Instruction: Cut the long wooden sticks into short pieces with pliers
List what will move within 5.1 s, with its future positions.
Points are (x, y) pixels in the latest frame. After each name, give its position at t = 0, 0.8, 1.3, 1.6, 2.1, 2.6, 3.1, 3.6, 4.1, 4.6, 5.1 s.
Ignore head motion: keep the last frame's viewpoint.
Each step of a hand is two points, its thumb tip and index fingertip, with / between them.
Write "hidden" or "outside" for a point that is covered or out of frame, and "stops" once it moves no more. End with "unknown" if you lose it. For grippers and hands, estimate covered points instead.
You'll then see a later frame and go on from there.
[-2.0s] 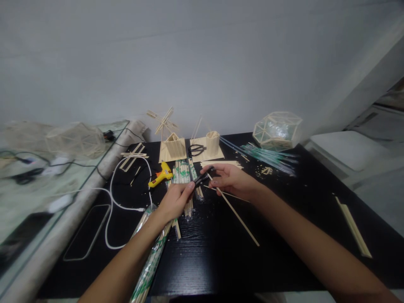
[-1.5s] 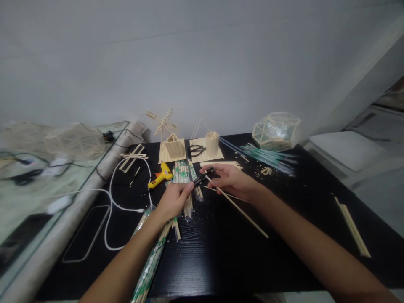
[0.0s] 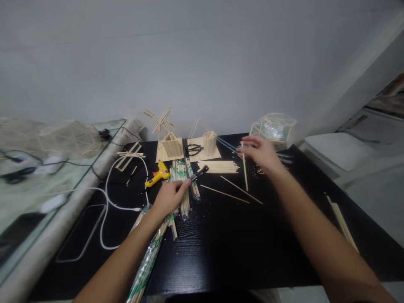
long wooden stick: (244, 166) (223, 192) (222, 198) (223, 198) (225, 197) (225, 195) (225, 195) stops
left hand: (190, 180)/(180, 196) (185, 178)/(182, 186) (190, 182)/(184, 179) (191, 183)/(184, 181) (191, 182)/(183, 183) stops
right hand: (236, 150)/(242, 141) (208, 173)/(208, 168) (204, 179)/(205, 176) stops

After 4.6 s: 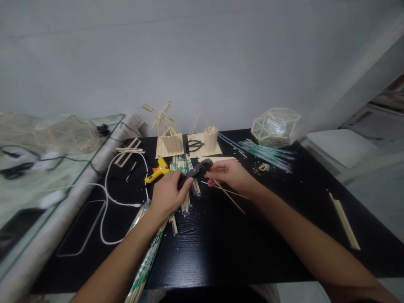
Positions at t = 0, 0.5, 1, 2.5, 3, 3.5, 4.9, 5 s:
black cutting pliers: (198, 170) (197, 169) (187, 161) (193, 165) (192, 164) (193, 166) (197, 169) (197, 169)
long wooden stick: (226, 190) (226, 190) (226, 190) (226, 190) (222, 190) (219, 178) (225, 190) (225, 190)
left hand: (191, 179)/(183, 180) (191, 179)/(183, 180) (180, 169)/(182, 186) (186, 173)/(184, 183) (186, 173)/(184, 184) (186, 175)/(185, 174) (191, 176)/(183, 189) (191, 177)/(183, 190)
right hand: (205, 175)/(206, 174) (204, 176)/(206, 174) (204, 174)/(201, 166) (213, 179)/(209, 177) (215, 186)/(210, 186) (206, 169)/(202, 170) (203, 170)/(201, 173) (203, 170)/(201, 173)

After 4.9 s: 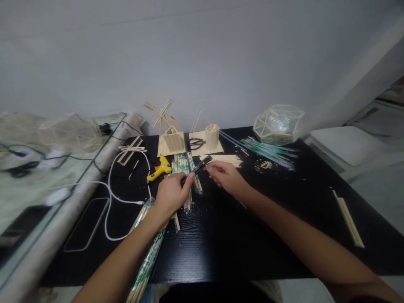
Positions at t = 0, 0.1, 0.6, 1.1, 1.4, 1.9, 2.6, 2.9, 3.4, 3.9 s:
long wooden stick: (227, 187) (227, 188) (227, 190) (225, 189) (225, 190) (227, 192) (227, 168) (236, 174) (232, 184) (232, 184)
left hand: (193, 174)/(185, 187) (193, 174)/(185, 188) (194, 174)/(185, 189) (191, 173)/(183, 187) (191, 173)/(182, 184) (193, 175)/(183, 178) (195, 176)/(183, 181) stops
right hand: (205, 168)/(203, 171) (205, 168)/(203, 171) (205, 169)/(203, 172) (204, 167)/(202, 172) (205, 167)/(203, 171) (205, 167)/(211, 176) (209, 169)/(211, 171) (207, 173)/(202, 167) (236, 143)/(236, 145) (261, 127)/(254, 132)

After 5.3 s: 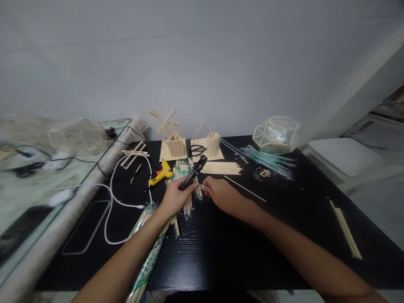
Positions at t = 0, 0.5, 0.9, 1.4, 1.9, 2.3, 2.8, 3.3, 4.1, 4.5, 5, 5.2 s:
black cutting pliers: (194, 172) (194, 171) (184, 165) (188, 167) (186, 158) (195, 151) (198, 153) (200, 154) (196, 167) stops
long wooden stick: (221, 199) (225, 207) (218, 181) (214, 170) (208, 176) (209, 178) stops
left hand: (198, 183)/(194, 185) (200, 185)/(195, 189) (195, 178)/(188, 187) (197, 177)/(193, 186) (203, 173)/(193, 174) (212, 167)/(201, 169) (212, 168)/(203, 168) (210, 169)/(203, 167) (184, 172)/(187, 162) (182, 172)/(183, 167) (177, 172)/(183, 168) (173, 172)/(183, 168)
right hand: (204, 187)/(204, 190) (200, 191)/(200, 188) (203, 186)/(197, 181) (207, 176)/(205, 174) (205, 182)/(206, 184) (204, 182)/(206, 185) (203, 184)/(207, 186) (204, 177)/(202, 179) stops

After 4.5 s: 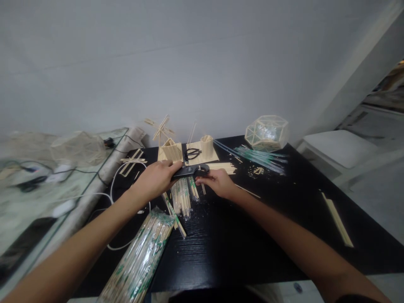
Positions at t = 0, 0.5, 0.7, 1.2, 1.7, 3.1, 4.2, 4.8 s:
black cutting pliers: (191, 171) (191, 171) (191, 171) (186, 166) (189, 170) (194, 177) (194, 177) (198, 181)
long wooden stick: hidden hidden hidden (207, 185) (225, 192) hidden hidden hidden
long wooden stick: (203, 182) (202, 182) (202, 181) (209, 182) (229, 186) (216, 185) (218, 196) (223, 208)
left hand: (177, 176)/(178, 170) (173, 176)/(178, 172) (169, 176)/(178, 171) (169, 173)/(172, 168) (190, 177)/(188, 187) (188, 184)/(187, 184) (189, 183)/(184, 195) (191, 185)/(187, 201)
right hand: (197, 180)/(196, 181) (197, 180)/(195, 182) (197, 180)/(195, 182) (199, 182)/(199, 185) (214, 187)/(216, 184) (197, 176)/(204, 185) (198, 177)/(200, 184) (201, 188)/(197, 177)

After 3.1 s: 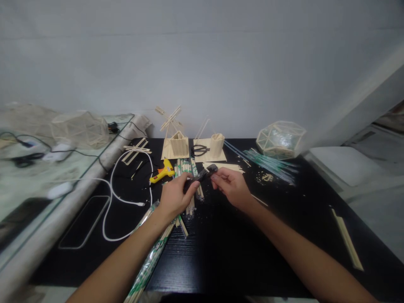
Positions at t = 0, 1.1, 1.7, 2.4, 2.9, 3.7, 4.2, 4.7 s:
black cutting pliers: (202, 175) (203, 175) (206, 180) (203, 176) (205, 178) (198, 169) stops
long wooden stick: (229, 187) (229, 199) (236, 213) (246, 205) (272, 165) (234, 187) (237, 183) (237, 189)
long wooden stick: (254, 197) (254, 197) (254, 197) (254, 197) (254, 197) (254, 197) (248, 192) (242, 188)
left hand: (196, 181)/(193, 181) (197, 181)/(190, 192) (200, 183)/(193, 199) (197, 180)/(187, 195) (199, 181)/(187, 195) (191, 174)/(185, 192) stops
right hand: (209, 175)/(215, 185) (210, 176)/(210, 184) (213, 188)/(208, 176) (219, 180)/(212, 161) (273, 146)/(285, 137) (222, 167)/(225, 156) (225, 178)/(224, 175) (233, 189)/(235, 178)

